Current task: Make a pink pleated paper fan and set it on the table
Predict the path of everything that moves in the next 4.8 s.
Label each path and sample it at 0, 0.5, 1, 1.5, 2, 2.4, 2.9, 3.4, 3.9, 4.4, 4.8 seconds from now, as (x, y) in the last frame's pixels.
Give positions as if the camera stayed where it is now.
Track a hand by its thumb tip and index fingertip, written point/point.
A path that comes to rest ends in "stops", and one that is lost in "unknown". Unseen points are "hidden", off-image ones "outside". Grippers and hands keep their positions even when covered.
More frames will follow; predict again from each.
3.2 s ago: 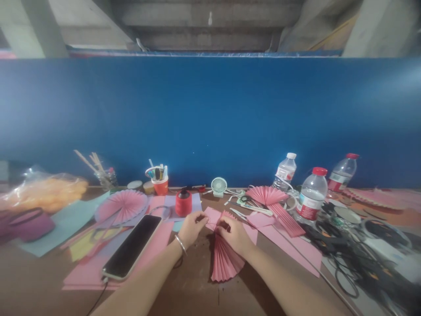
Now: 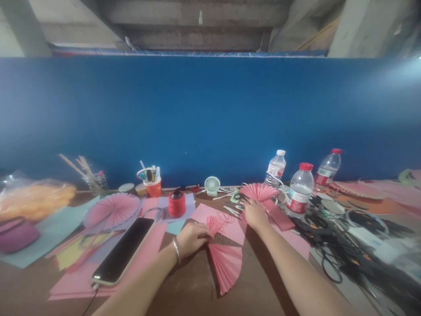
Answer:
white-handled knife: (245, 203) (242, 205) (223, 237) (222, 236) (221, 237) (222, 236) stops
left hand: (209, 238)/(215, 242) (210, 235)/(215, 232) (208, 231)/(213, 227) (209, 231)/(213, 226) (209, 232)/(214, 227) (209, 232)/(213, 227) (209, 232)/(213, 228) (208, 230)/(213, 226) (208, 229)/(214, 225) stops
right hand: (247, 208)/(244, 206) (240, 203)/(237, 208) (229, 239)/(237, 241) (227, 236)/(235, 240) (225, 237)/(233, 239) (224, 238)/(232, 240) (223, 237)/(231, 240) stops

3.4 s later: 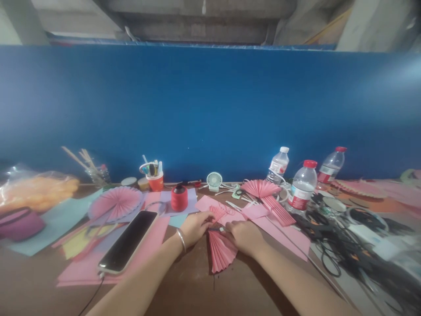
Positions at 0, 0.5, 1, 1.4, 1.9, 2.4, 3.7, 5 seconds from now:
pink pleated paper fan: (221, 247) (220, 247) (220, 247) (220, 246) (218, 248) (218, 248) (209, 237) (209, 213)
white-handled knife: (222, 229) (221, 228) (221, 228) (221, 228) (220, 227) (225, 221) (255, 218) (255, 218)
left hand: (210, 224)/(215, 220) (209, 223)/(216, 219) (209, 222)/(216, 218) (208, 222)/(215, 216) (209, 221)/(216, 215) (190, 198)/(192, 195) (192, 229)/(196, 229) (201, 223)/(191, 222)
right hand: (223, 232)/(231, 232) (222, 232)/(231, 231) (222, 232)/(230, 231) (224, 230)/(231, 231) (224, 230)/(229, 230) (229, 224)/(234, 225) (213, 216)/(208, 206) unknown

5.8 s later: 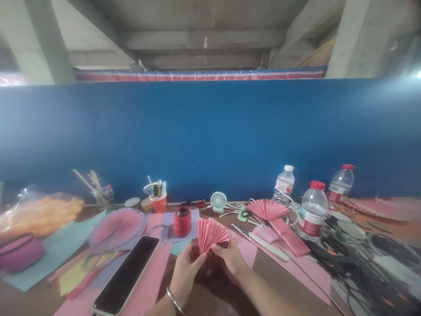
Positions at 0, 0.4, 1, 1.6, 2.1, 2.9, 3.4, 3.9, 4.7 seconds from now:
pink pleated paper fan: (210, 235) (202, 241) (203, 242) (206, 244) (207, 244) (205, 247) (207, 253) (211, 256) (219, 261)
left hand: (208, 253)/(207, 250) (203, 249)/(204, 251) (203, 249)/(203, 257) (202, 248)/(211, 248) (210, 255)/(210, 264) (205, 249)/(209, 259) (203, 247)/(204, 271) (212, 260)/(211, 273) (167, 245)/(159, 227)
right hand: (213, 246)/(210, 242) (214, 242)/(211, 235) (207, 257)/(203, 251) (210, 259)/(209, 247) (217, 245)/(219, 243) (213, 246)/(217, 243) (210, 252)/(206, 250) (209, 255)/(218, 255) (219, 235)/(221, 245)

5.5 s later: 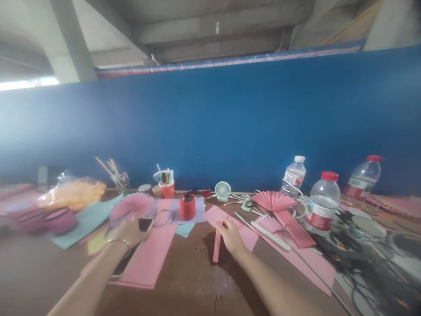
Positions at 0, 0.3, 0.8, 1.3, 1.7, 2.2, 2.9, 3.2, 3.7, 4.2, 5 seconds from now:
pink pleated paper fan: (217, 244) (217, 244) (223, 246) (210, 264) stops
roll of white double-sided tape: (162, 218) (164, 214) (167, 206) (199, 222) (206, 218) (205, 218) (197, 229) (195, 229) (196, 228) (207, 230) (201, 238)
right hand: (217, 221)/(219, 230) (217, 222)/(220, 231) (217, 226)/(217, 222) (203, 233)/(200, 228) (209, 226)/(210, 214) (215, 222)/(214, 218) (210, 229)/(204, 227) (209, 230)/(206, 232) (212, 230)/(207, 229) (217, 215)/(215, 218) (233, 199)/(232, 202)

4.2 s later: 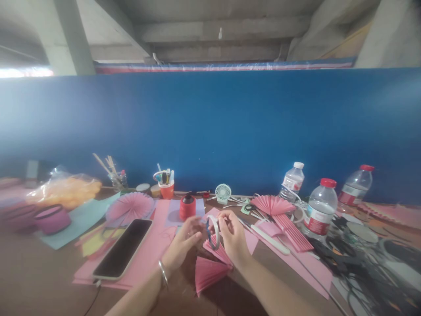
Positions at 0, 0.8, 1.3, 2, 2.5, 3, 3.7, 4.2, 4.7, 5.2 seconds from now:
pink pleated paper fan: (212, 266) (212, 266) (212, 266) (212, 266) (212, 266) (212, 266) (214, 272) (210, 234) (208, 215) (210, 205)
roll of white double-sided tape: (212, 232) (206, 240) (200, 235) (192, 229) (193, 231) (183, 216) (175, 237) stops
left hand: (199, 232)/(202, 225) (194, 229)/(196, 244) unknown
right hand: (222, 217)/(219, 220) (237, 201)/(235, 205) (284, 182)/(283, 183) (207, 232)/(201, 230) (208, 233)/(203, 237) (229, 218)/(223, 221) (248, 200)/(248, 198) (263, 212)/(260, 217) (210, 216)/(212, 222) (218, 210)/(218, 216)

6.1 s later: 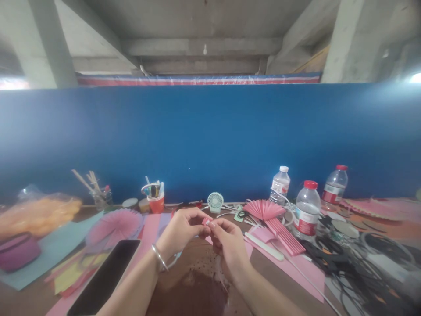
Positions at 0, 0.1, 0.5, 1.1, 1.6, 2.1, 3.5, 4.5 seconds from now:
pink pleated paper fan: (207, 223) (206, 223) (209, 224) (210, 226) (219, 258) (219, 271) (192, 263) (198, 222)
left hand: (210, 230)/(211, 226) (211, 230)/(212, 226) (211, 229)/(214, 211) (208, 224)/(215, 213) (198, 219)/(203, 206) (196, 221)/(201, 204) (206, 220)/(205, 204) (201, 213)/(202, 219)
right hand: (212, 221)/(211, 231) (211, 221)/(212, 231) (211, 220)/(214, 230) (209, 222)/(211, 232) (204, 227)/(214, 226) (203, 229)/(214, 231) (206, 227)/(208, 239) (204, 232)/(198, 239)

